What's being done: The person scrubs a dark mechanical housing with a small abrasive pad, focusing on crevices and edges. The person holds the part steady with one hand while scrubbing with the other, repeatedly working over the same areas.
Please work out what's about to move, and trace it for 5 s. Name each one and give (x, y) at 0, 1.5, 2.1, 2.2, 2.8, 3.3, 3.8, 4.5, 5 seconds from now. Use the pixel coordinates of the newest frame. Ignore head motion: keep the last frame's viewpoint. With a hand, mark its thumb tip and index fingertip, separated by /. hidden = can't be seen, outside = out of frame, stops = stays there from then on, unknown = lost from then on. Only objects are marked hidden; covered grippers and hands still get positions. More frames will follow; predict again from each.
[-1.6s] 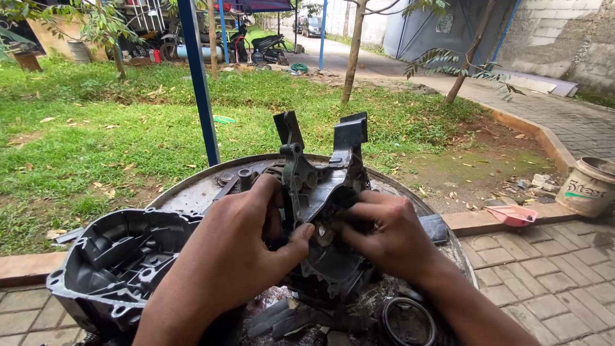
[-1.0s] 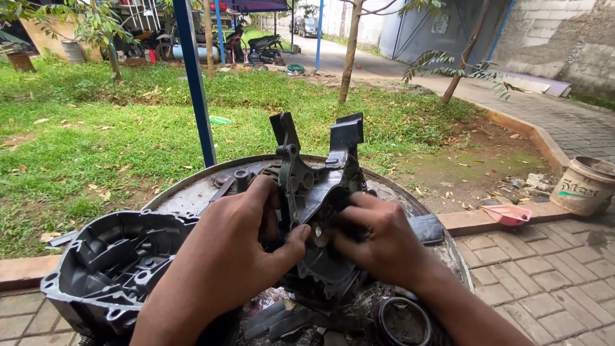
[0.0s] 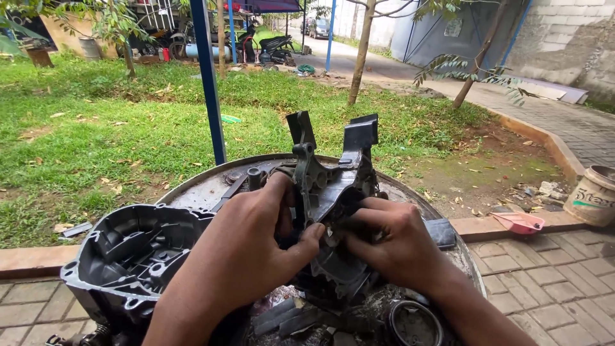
small dark abrasive pad: (355, 228) (366, 217) (360, 218) (358, 219) (357, 217) (355, 221) (355, 221) (352, 227) (354, 228)
left hand: (319, 233)/(294, 215) (321, 235)/(294, 219) (308, 225)/(284, 216) (308, 226)/(281, 220) (308, 225)/(283, 214) (309, 228)/(287, 211) (311, 227)/(286, 215) (311, 229)/(288, 215) (315, 231)/(296, 212)
right hand: (339, 235)/(338, 233) (352, 224)/(359, 224) (349, 225)/(354, 217) (345, 227)/(344, 218) (340, 223)/(343, 218) (342, 227)/(341, 217) (339, 229)/(341, 218) (334, 234)/(337, 229) (336, 233)/(338, 229)

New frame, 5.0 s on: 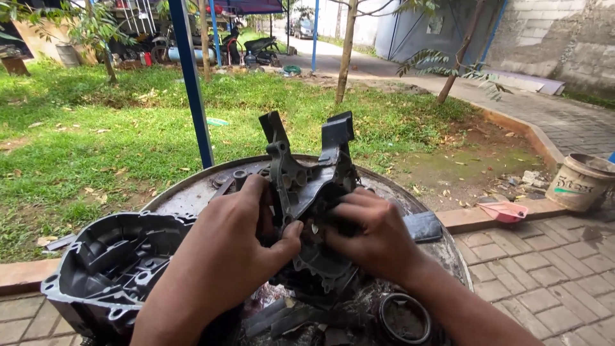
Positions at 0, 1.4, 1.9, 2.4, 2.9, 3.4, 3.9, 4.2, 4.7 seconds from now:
small dark abrasive pad: (339, 225) (343, 213) (341, 213) (342, 215) (336, 220) (328, 215) (324, 217) (330, 206) (329, 205)
right hand: (322, 231)/(323, 227) (331, 217)/(328, 212) (324, 218)/(325, 217) (329, 220)/(328, 217) (322, 225)/(321, 224) (322, 226)/(320, 219) (324, 225)/(321, 215) (333, 213)/(331, 199) (330, 218)/(327, 198)

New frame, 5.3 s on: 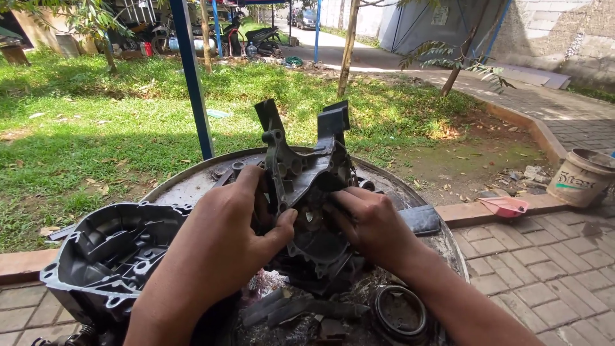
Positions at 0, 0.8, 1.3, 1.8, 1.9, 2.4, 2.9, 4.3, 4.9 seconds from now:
small dark abrasive pad: (332, 202) (331, 196) (330, 203) (328, 201) (328, 200) (329, 207) (317, 210) (328, 203) (333, 202)
left hand: (292, 218)/(274, 199) (296, 220)/(277, 202) (295, 218)/(276, 201) (292, 217)/(277, 193) (293, 217)/(279, 192) (294, 216)/(280, 187) (293, 217)/(278, 189) (293, 218)/(278, 194) (297, 218)/(280, 197)
right hand: (328, 210)/(328, 205) (336, 208)/(328, 194) (333, 209)/(326, 196) (331, 209)/(326, 194) (332, 209)/(326, 196) (327, 214)/(327, 205) (320, 219)/(312, 207) (329, 221)/(324, 208) (334, 213)/(330, 210)

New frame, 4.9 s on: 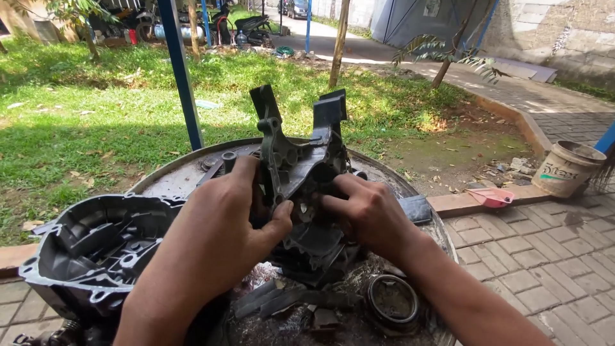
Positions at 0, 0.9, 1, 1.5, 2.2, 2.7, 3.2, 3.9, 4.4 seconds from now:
small dark abrasive pad: (325, 193) (322, 191) (321, 198) (320, 199) (321, 197) (319, 199) (321, 200) (339, 195) (340, 199)
left hand: (288, 209)/(271, 187) (288, 208)/(273, 183) (287, 208)/(271, 181) (288, 209)/(272, 176) (290, 209)/(280, 174) (291, 210)/(275, 182) (293, 212)/(274, 187) (291, 213)/(270, 193) (276, 202)/(264, 177)
right hand: (325, 204)/(322, 201) (325, 200)/(324, 202) (319, 207)/(314, 205) (319, 208)/(320, 212) (322, 206)/(323, 213) (323, 207)/(319, 212) (324, 210)/(317, 210) (334, 204)/(331, 193) (332, 205)/(328, 187)

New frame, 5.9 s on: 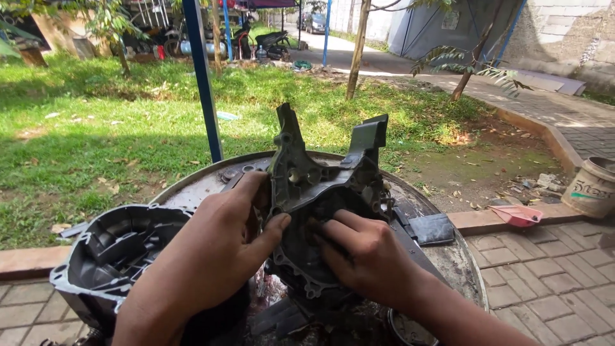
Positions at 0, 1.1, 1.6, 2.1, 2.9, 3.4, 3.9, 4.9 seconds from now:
dark metal engine housing with two prongs: (325, 203) (322, 202) (325, 204) (326, 202) (332, 204) (331, 201) (333, 201) (338, 200)
small dark abrasive pad: (320, 234) (325, 236) (318, 228) (317, 231) (317, 239) hidden hidden (302, 236)
left hand: (288, 222)/(275, 209) (283, 222)/(282, 199) (286, 231)/(279, 213) (286, 228)/(281, 212) (287, 234)/(284, 211) (283, 233)/(283, 210) (282, 230)/(279, 213) (286, 207)/(271, 228)
right hand: (320, 240)/(324, 243) (317, 244)/(334, 252) (314, 236)/(329, 244) (319, 241)/(332, 249) (320, 251)/(316, 241) (297, 229)/(302, 243) (304, 259)/(285, 249) (302, 245)/(296, 232)

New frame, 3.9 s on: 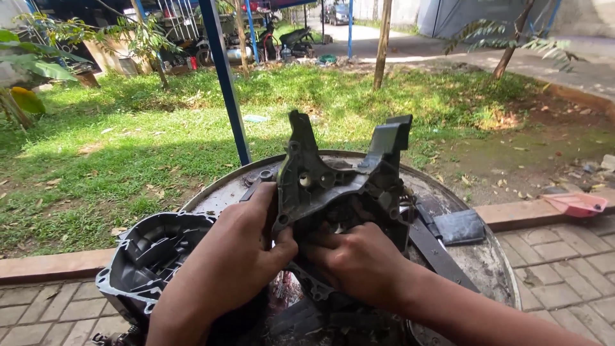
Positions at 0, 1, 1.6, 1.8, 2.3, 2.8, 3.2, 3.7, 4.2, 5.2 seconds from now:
small dark abrasive pad: hidden (308, 241) (294, 238) (296, 246) (298, 245) (298, 244) (297, 243) (296, 248) (298, 246) (333, 267)
left hand: (291, 235)/(288, 218) (293, 213)/(280, 233) (289, 213)/(272, 235) (289, 213)/(271, 234) (289, 214)/(274, 233) (288, 212)/(272, 232) (289, 214)/(277, 230) (288, 212)/(272, 234) (287, 211)/(272, 228) (289, 211)/(276, 228)
right hand: (317, 261)/(299, 252) (308, 249)/(302, 237) (289, 241)/(290, 237) (290, 255)/(307, 269) (288, 246)/(296, 253) (287, 248)/(297, 259) (285, 246)/(296, 258) (288, 250)/(304, 266) (289, 249)/(303, 258) (325, 287)/(333, 291)

